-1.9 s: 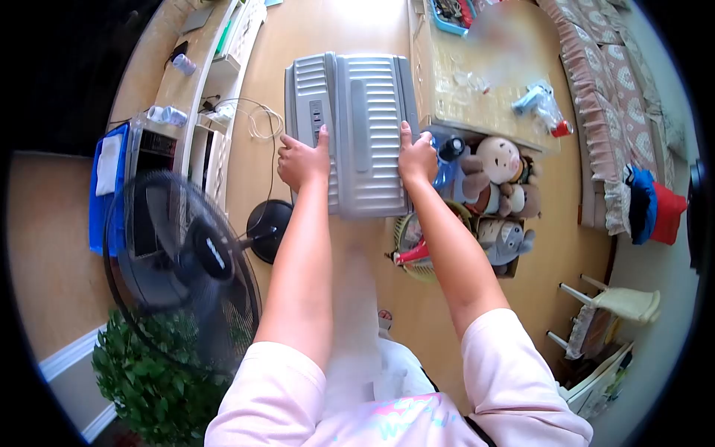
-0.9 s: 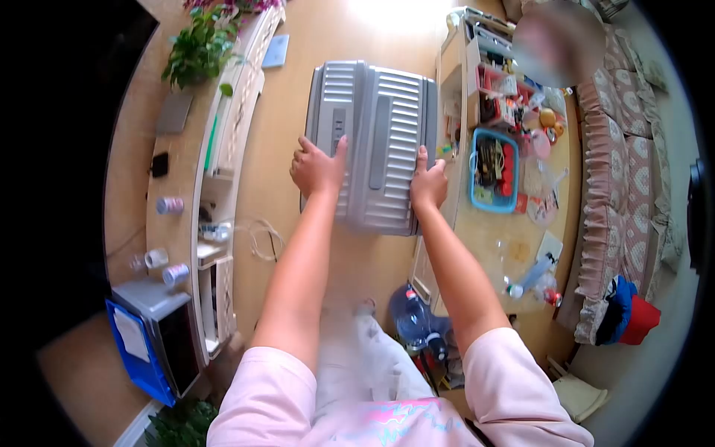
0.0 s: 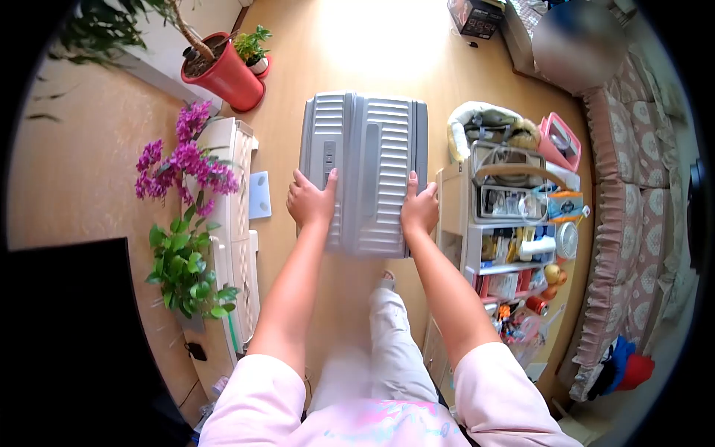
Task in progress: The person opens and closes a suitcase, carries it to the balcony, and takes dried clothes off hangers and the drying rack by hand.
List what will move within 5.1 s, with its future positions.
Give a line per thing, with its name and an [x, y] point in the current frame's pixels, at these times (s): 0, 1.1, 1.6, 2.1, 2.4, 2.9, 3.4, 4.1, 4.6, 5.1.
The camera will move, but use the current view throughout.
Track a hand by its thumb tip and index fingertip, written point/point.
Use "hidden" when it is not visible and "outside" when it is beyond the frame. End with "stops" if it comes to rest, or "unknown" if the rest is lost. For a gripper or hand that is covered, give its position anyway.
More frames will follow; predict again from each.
silver ribbed suitcase: [364, 173] outside outside outside outside outside outside outside outside outside
left hand: [335, 173]/[294, 173] outside outside outside outside outside outside outside outside outside
right hand: [412, 177]/[426, 191] outside outside outside outside outside outside outside outside unknown

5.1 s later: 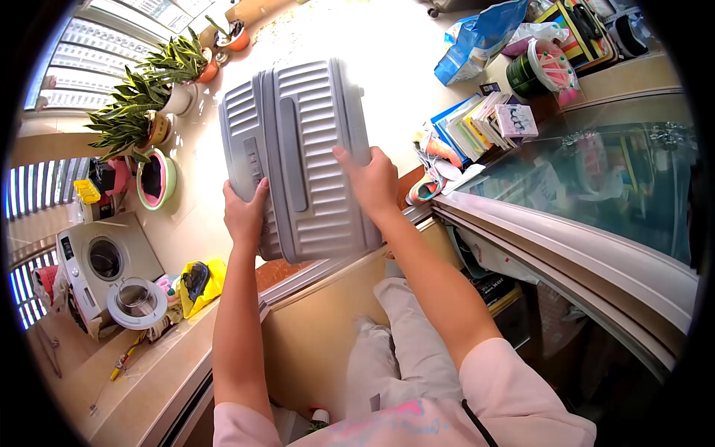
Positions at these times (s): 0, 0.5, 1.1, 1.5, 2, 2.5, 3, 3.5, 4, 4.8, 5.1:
silver ribbed suitcase: [299, 162] [352, 103] [434, 55] [446, 37] [502, 29] outside outside outside outside outside outside
left hand: [267, 177]/[232, 177] [312, 51]/[273, 50] outside unknown
right hand: [337, 152]/[360, 170] [407, 69]/[416, 93] [553, 0]/[548, 26] outside unknown

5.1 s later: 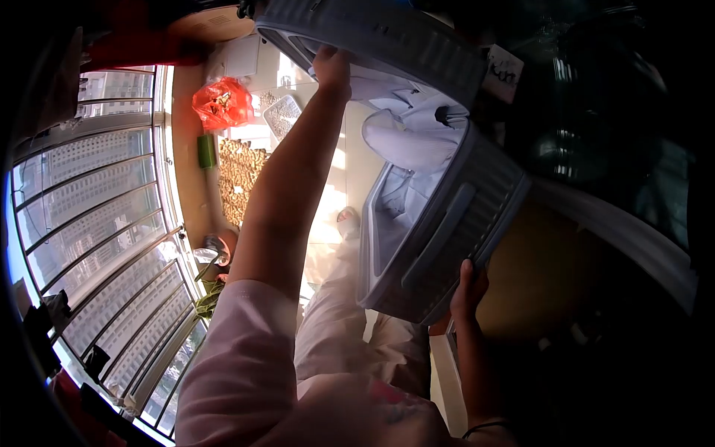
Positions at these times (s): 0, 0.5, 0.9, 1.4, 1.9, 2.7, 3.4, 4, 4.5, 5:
silver ribbed suitcase: [425, 156] [437, 162] [434, 136] [414, 118] [382, 141] stops
black shorts: hidden hidden hidden hidden hidden hidden hidden hidden outside [287, 389]
left hand: [346, 45]/[344, 37] [345, 146]/[344, 146] [326, 272]/[329, 264] [303, 366]/[298, 358] [398, 372]/[390, 358] [398, 380]/[397, 372] unknown
right hand: [468, 261]/[465, 263] [471, 264]/[468, 258] [477, 256]/[473, 249] [480, 255]/[477, 250] [516, 278]/[508, 271] [406, 411]/[407, 402] [373, 329]/[377, 323] [299, 340]/[300, 334] [272, 345]/[277, 341] [304, 431]/[308, 425]

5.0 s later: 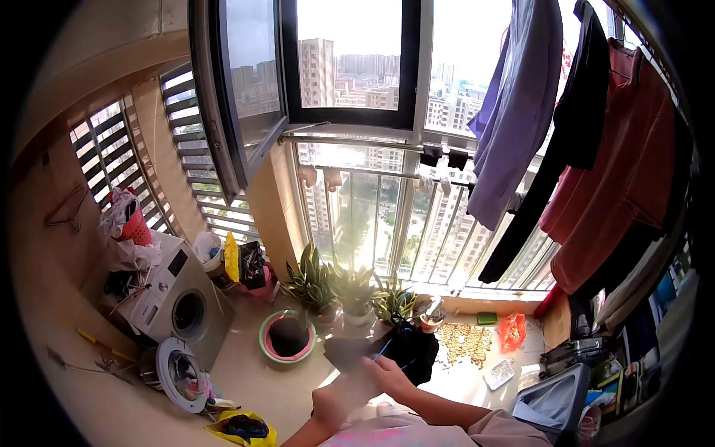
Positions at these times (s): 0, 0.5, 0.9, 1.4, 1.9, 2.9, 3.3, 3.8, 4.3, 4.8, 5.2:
black shorts: [397, 352] [368, 383] [387, 367] [373, 407] [409, 429] hidden hidden hidden hidden hidden hidden
blue wire hanger: [385, 346] [362, 368] [382, 366] [374, 376] outside hidden hidden hidden hidden hidden hidden
left hand: [361, 382]/[350, 378] [334, 415]/[327, 405] [346, 413]/[345, 402] [358, 387]/[366, 382] outside/[394, 439] unknown
right hand: [366, 361]/[360, 367] [347, 387]/[347, 393] [359, 410]/[358, 402] [356, 424]/[367, 418] outside unknown

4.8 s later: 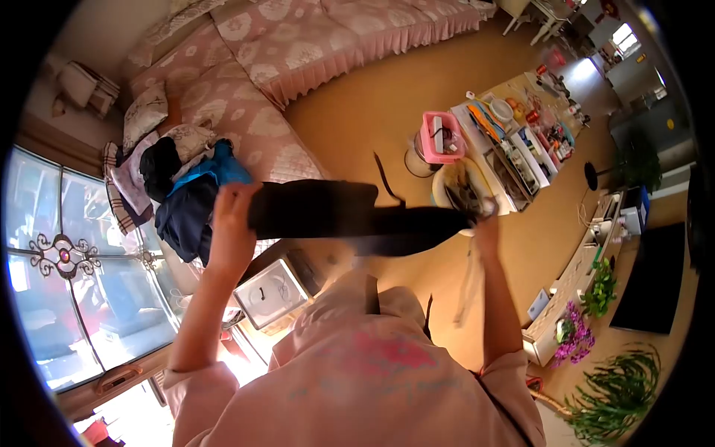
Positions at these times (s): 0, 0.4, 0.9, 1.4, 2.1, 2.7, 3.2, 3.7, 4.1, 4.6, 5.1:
black shorts: [352, 218] [395, 167] [382, 107] [314, 72] [250, 68] [196, 66] [238, 96] [228, 100] stops
blue wire hanger: [471, 268] [501, 187] [403, 21] outside [227, 8] [189, 6] [221, 51] [218, 33] [201, 50] [242, 101] [317, 221]
left hand: [239, 221]/[257, 186] [290, 176]/[290, 160] [355, 29]/[348, 14] [298, 16]/[290, 17] [199, 37]/[196, 42] [185, 47]/[181, 48] [233, 83]/[233, 85] [215, 58]/[215, 68] [218, 50]/[220, 53] [300, 71]/[298, 76] [385, 156]/[380, 151]
right hand: [468, 221]/[486, 197] [487, 130]/[479, 117] [360, 20]/[340, 5] [320, 28]/[309, 5] [233, 19]/[225, 22] [203, 17]/[195, 17] [232, 53]/[231, 53] [208, 39]/[209, 41] [192, 50]/[186, 51] [298, 77]/[291, 93] [367, 181]/[369, 186]

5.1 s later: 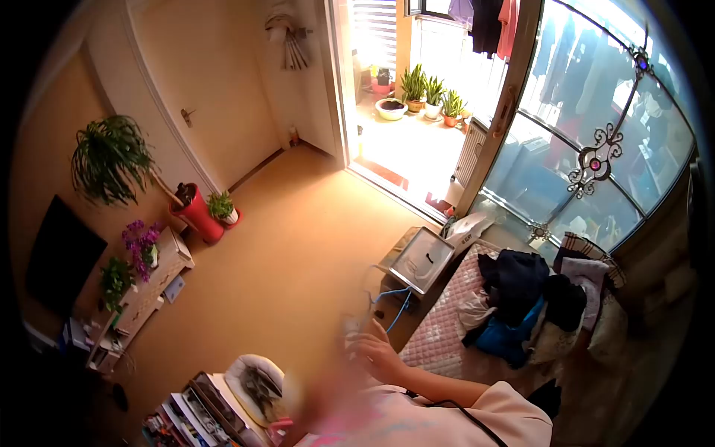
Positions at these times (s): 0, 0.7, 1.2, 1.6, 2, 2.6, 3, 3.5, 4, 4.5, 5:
blue wire hanger: [389, 304] [365, 116] [380, 72] [396, 55] [399, 46] [386, 35] [370, 32] [341, 5] [321, 3] [303, 11] [304, 14]
left hand: [340, 377]/[347, 383] [321, 159]/[316, 167] [355, 91]/[352, 93] [383, 75]/[382, 78] [390, 62]/[392, 64] [381, 47]/[384, 50] [369, 45]/[373, 47] [337, 18]/[334, 20] [308, 13]/[308, 11] [290, 11]/[290, 11] [315, 28]/[313, 24]
right hand: [354, 357]/[351, 353] [355, 170]/[353, 166] [388, 106]/[390, 103] [432, 61]/[433, 60] [421, 24]/[421, 17] [405, 17]/[408, 12] [400, 19]/[403, 14] [389, 37]/[388, 34] [373, 52]/[373, 51] [371, 56]/[373, 57] [381, 62]/[385, 63]

